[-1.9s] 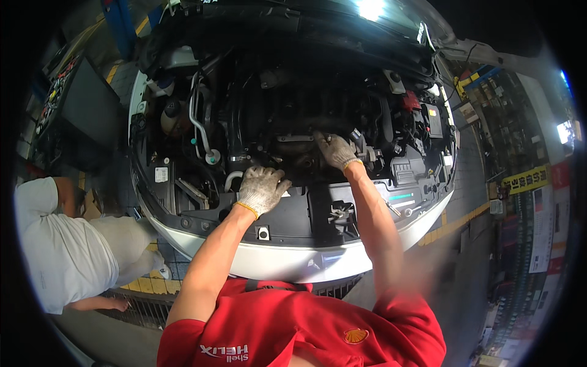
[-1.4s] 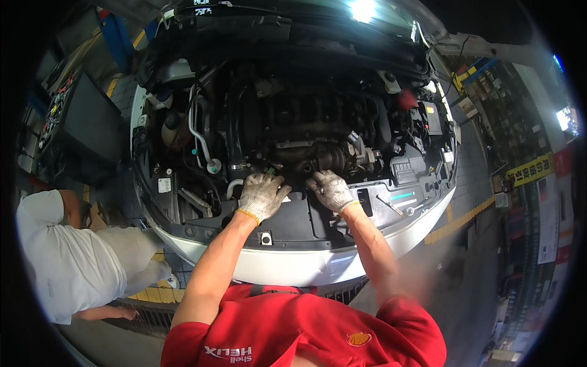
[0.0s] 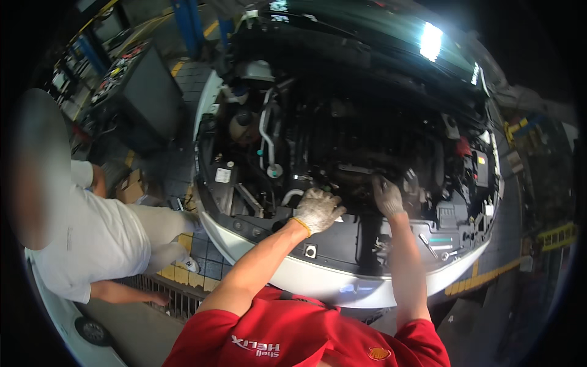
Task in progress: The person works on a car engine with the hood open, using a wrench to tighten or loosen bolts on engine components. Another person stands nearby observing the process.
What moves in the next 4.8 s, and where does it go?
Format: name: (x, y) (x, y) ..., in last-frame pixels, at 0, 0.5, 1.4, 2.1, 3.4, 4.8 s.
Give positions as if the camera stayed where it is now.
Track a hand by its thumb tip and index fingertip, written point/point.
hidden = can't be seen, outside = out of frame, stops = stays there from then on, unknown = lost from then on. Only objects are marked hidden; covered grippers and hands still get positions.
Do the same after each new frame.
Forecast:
left hand: (339, 211)/(337, 209) (346, 209)/(339, 202) (339, 211)/(339, 208) (343, 214)/(337, 205) (333, 207)/(330, 201) (393, 356)/(407, 331)
right hand: (368, 176)/(374, 181) (376, 172)/(379, 168) (375, 167)/(376, 163) (372, 167)/(378, 172) (362, 162)/(361, 168) (362, 199)/(366, 195)

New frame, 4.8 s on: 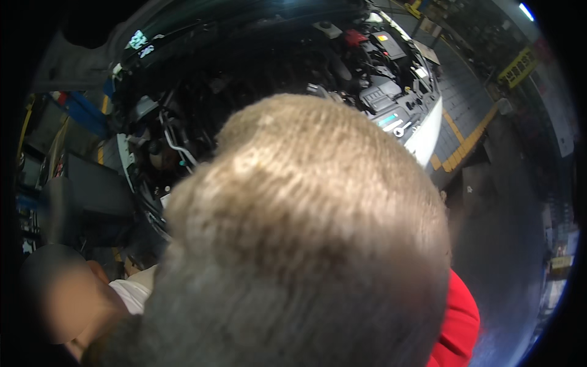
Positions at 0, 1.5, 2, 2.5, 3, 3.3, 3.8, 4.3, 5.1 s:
left hand: (340, 245)/(332, 204) (286, 130)/(285, 134) (294, 122)/(292, 136) (298, 118)/(297, 136) (299, 121)/(299, 135) (299, 133)/(300, 136) unknown
right hand: (286, 138)/(290, 133) (308, 131)/(308, 129) (307, 133)/(307, 131) (307, 135)/(307, 132) (311, 137)/(312, 135) (306, 134)/(306, 132) (303, 132)/(303, 131) (313, 137)/(314, 139) (317, 136)/(320, 141)

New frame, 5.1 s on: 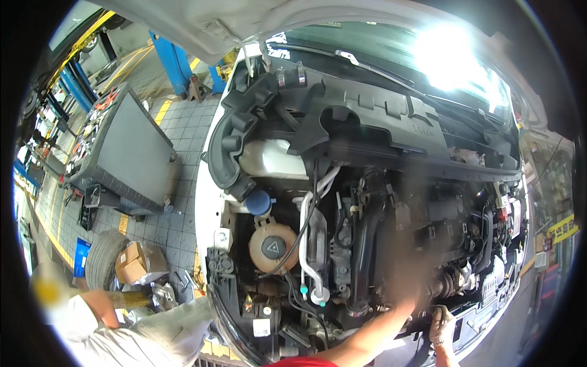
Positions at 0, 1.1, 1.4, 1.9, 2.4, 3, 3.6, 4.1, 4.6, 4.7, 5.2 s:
slim metal socket tool: (438, 316) hidden hidden (425, 302) (428, 296) (429, 294) (427, 294) (432, 291) (437, 289) (435, 286) (439, 293)
right hand: (438, 309)/(434, 310) (434, 317)/(431, 319) (431, 315)/(431, 317) (426, 306)/(428, 303) (426, 299)/(427, 295) (426, 300)/(426, 297) (422, 299)/(424, 289) (426, 296)/(424, 290) (433, 289)/(429, 278) (434, 285)/(425, 276) (437, 293)/(432, 284)

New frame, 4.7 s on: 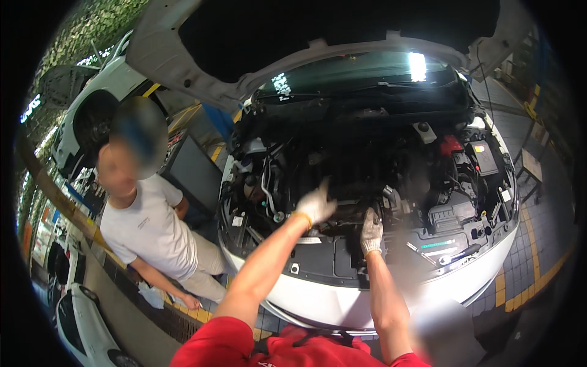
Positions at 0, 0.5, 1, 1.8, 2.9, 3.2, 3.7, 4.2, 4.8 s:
silver ratchet wrench: hidden hidden (352, 184) (359, 195) (358, 200) (361, 202) (349, 196) (349, 201) (357, 199)
left hand: (333, 202)/(323, 176) (314, 140)/(307, 126) (347, 200)/(353, 203) (346, 208)/(348, 207) (367, 224)/(370, 223) (369, 228)/(373, 224) (359, 225)/(364, 221) (359, 225)/(366, 219) (368, 226)/(371, 224)
right hand: (364, 212)/(363, 211) (359, 212)/(359, 209) (354, 191)/(359, 185) (357, 188)/(368, 184) (351, 203)/(362, 203) (355, 202)/(365, 204) (346, 193)/(353, 193) (347, 201)/(355, 204) (355, 198)/(360, 198)

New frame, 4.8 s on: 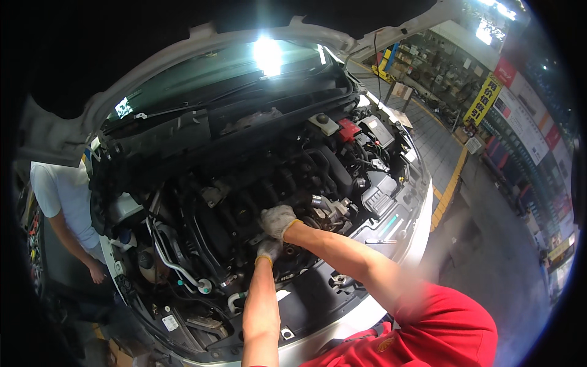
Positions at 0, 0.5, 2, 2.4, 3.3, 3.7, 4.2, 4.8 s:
silver ratchet wrench: (263, 221) (272, 227) hidden hidden hidden hidden hidden (276, 220)
left hand: (276, 238)/(276, 234) (279, 241)/(279, 239) (283, 234)/(283, 235) (283, 233)/(283, 234) (282, 233)/(283, 233) (284, 232)/(285, 234) (288, 228)/(288, 229) (287, 220)/(288, 219)
right hand: (261, 222)/(264, 218) (260, 234)/(271, 228) (265, 215)/(274, 209) (275, 223)/(283, 218) (274, 220)/(282, 214) (261, 212)/(273, 207) (258, 214)/(269, 205) (270, 221)/(281, 217)

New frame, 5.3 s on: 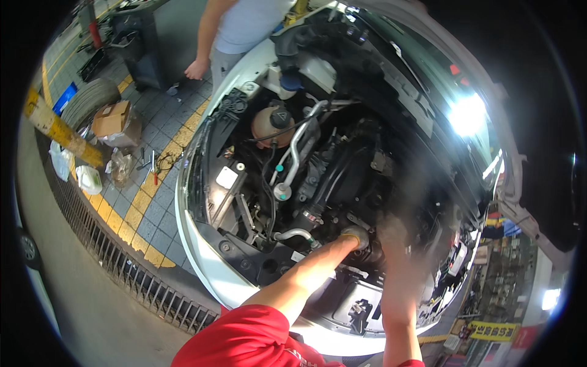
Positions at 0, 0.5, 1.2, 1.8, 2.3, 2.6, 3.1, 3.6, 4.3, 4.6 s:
silver ratchet wrench: (374, 223) (373, 222) (368, 206) (366, 231) (361, 202) (358, 199) (365, 221) (361, 202) (363, 206) (361, 200)
left hand: (359, 235)/(357, 235) (356, 233)/(353, 233) (341, 228)/(338, 227) (340, 239)/(340, 234) (333, 222)/(333, 221) (337, 221)/(341, 218) (335, 224)/(339, 222) (334, 227)/(337, 224) stops
right hand: (376, 206)/(381, 210) (371, 217)/(375, 222) (368, 201)/(373, 209) (363, 228)/(365, 233) (361, 201)/(362, 207) (360, 203)/(360, 204) (360, 220)/(363, 224) (362, 208)/(363, 211) (361, 207)/(364, 209) (363, 199)/(366, 204)

